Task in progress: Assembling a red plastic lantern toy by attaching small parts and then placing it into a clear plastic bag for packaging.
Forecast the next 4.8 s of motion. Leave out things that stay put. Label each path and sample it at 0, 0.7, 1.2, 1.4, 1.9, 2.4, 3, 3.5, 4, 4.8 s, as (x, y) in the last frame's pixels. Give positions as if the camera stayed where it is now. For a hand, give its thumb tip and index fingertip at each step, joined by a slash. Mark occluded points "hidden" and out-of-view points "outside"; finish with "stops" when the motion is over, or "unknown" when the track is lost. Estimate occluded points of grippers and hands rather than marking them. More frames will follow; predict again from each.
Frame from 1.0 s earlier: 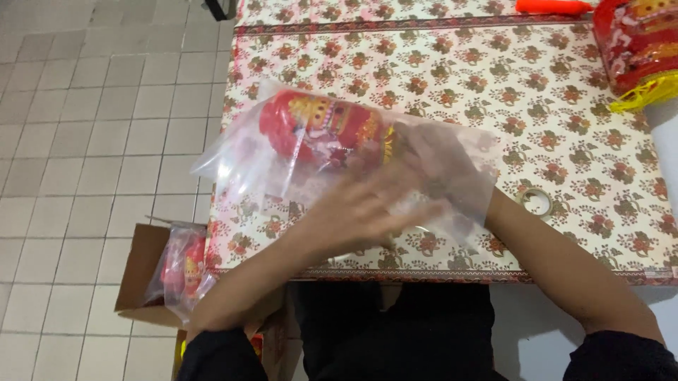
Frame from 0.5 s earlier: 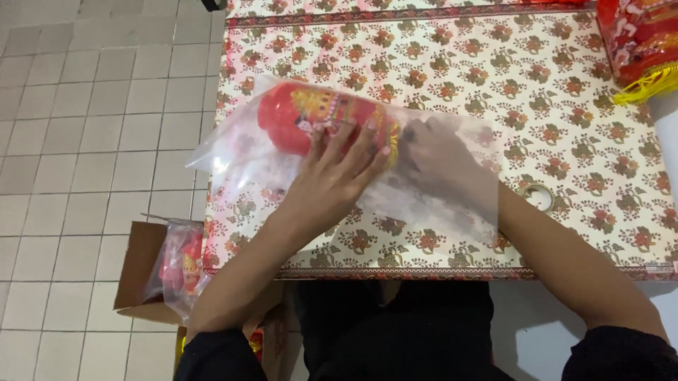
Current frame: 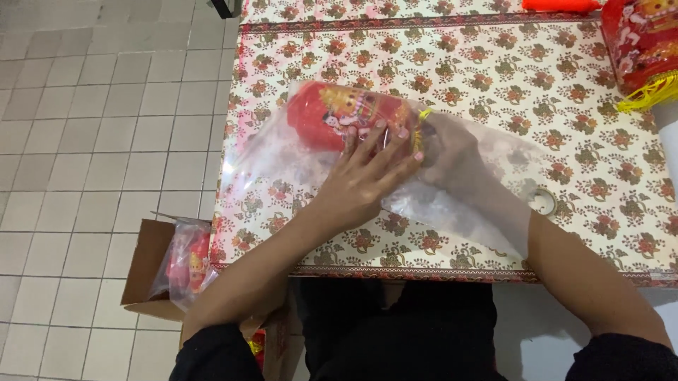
red lantern in clear plastic bag: (355, 123) (367, 108) (370, 109) (375, 104) (388, 113) (387, 127) (397, 124) (396, 133) (387, 81) (445, 107)
left hand: (387, 172)/(422, 156) (333, 132)/(336, 112) (340, 117)/(331, 102) (345, 111)/(336, 96) (298, 126)/(306, 118) (309, 124)/(315, 53) (382, 101)/(370, 101) (399, 104)/(382, 99) (359, 41)/(354, 73) (354, 48)/(392, 40)
right hand: (393, 161)/(411, 121) (555, 91)/(543, 74) (512, 166)/(575, 77) (493, 168)/(494, 126) (550, 92)/(552, 91) (533, 92)/(533, 94) (545, 78)/(547, 65) (400, 159)/(406, 116) (499, 116)/(517, 70) (407, 150)/(402, 142)

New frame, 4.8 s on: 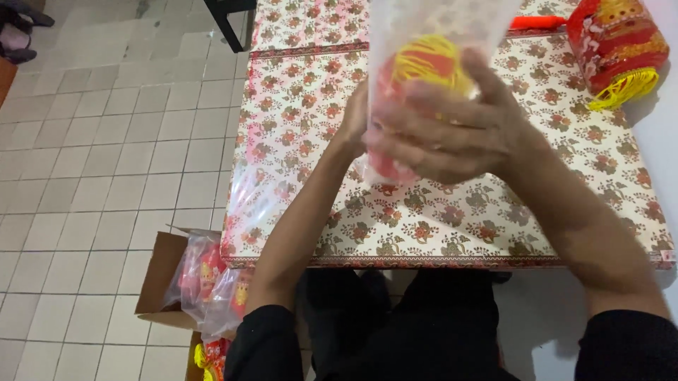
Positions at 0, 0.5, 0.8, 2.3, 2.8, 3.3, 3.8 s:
red lantern in clear plastic bag: (418, 106) (415, 134) (404, 133) (420, 120) (258, 191) (233, 291) (274, 287)
left hand: (343, 62)/(375, 56) (346, 82)/(362, 76) (335, 108)/(343, 102) (386, 101)/(377, 52) (210, 186)/(198, 143) unknown
right hand: (386, 140)/(378, 129) (438, 65)/(381, 71) (470, 78)/(380, 82) (457, 113)/(422, 61) (307, 151)/(280, 113) (243, 234)/(242, 223) (280, 269)/(284, 270)

